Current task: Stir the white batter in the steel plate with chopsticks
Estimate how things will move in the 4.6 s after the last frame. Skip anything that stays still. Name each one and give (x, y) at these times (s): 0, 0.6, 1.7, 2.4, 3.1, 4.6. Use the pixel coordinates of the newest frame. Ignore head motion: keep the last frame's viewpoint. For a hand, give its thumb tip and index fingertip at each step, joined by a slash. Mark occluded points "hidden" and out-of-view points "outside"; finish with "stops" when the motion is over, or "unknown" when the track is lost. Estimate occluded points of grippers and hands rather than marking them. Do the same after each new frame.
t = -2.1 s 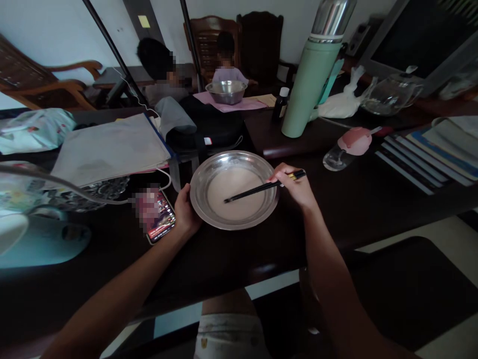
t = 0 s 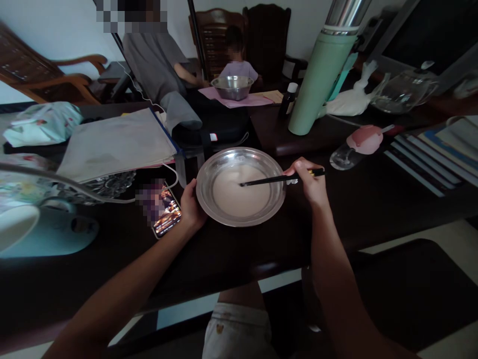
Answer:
pair of black chopsticks: (282, 178) (279, 187) (287, 184) (281, 182) (276, 180) (272, 183)
right hand: (293, 162)/(285, 176) (294, 163)/(283, 173) (303, 157)/(288, 169) (296, 160)/(284, 172) (283, 169)/(282, 175) (279, 170)/(278, 181)

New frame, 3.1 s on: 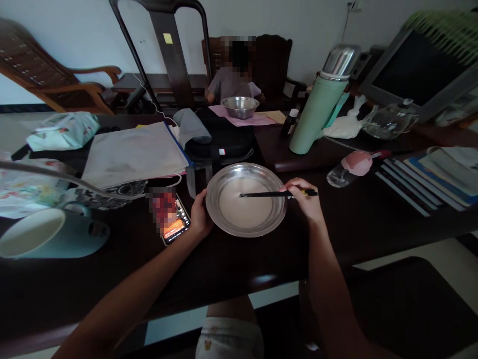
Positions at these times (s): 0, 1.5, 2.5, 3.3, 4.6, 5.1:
right hand: (287, 185)/(285, 190) (283, 186)/(281, 195) (296, 179)/(288, 189) (299, 178)/(288, 188) (294, 182)/(285, 191) (287, 186)/(281, 193)

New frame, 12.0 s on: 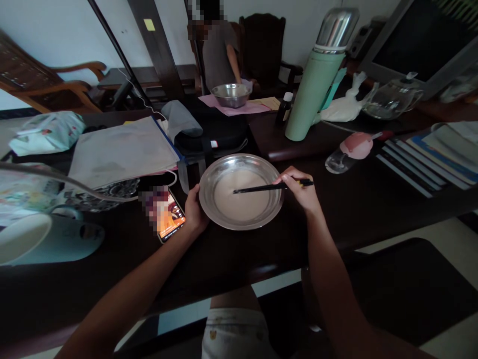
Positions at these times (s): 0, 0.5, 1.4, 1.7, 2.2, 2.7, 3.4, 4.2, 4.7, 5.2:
pair of black chopsticks: (273, 186) (279, 188) (271, 192) (278, 192) (274, 189) (283, 189) (280, 187) (279, 191) (272, 190) (279, 187)
right hand: (280, 174)/(277, 186) (287, 169)/(279, 182) (280, 177)/(275, 187) (287, 172)/(279, 184) (281, 175)/(277, 185) (293, 169)/(283, 180) (289, 170)/(281, 181) (287, 170)/(279, 181) (279, 176)/(275, 186) (286, 170)/(278, 181)

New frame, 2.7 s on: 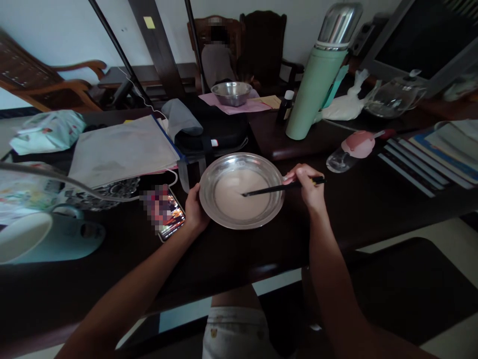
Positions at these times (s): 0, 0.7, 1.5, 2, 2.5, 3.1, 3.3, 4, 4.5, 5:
pair of black chopsticks: (284, 187) (281, 186) (280, 190) (273, 189) (280, 186) (271, 187) (279, 190) (280, 189) (273, 193) (274, 186)
right hand: (294, 168)/(284, 179) (290, 168)/(282, 180) (288, 169)/(280, 180) (280, 175)/(276, 185) (286, 169)/(279, 180) (276, 176)/(275, 184) (287, 169)/(279, 180) (288, 169)/(280, 181) (282, 175)/(276, 185) (280, 174)/(277, 185)

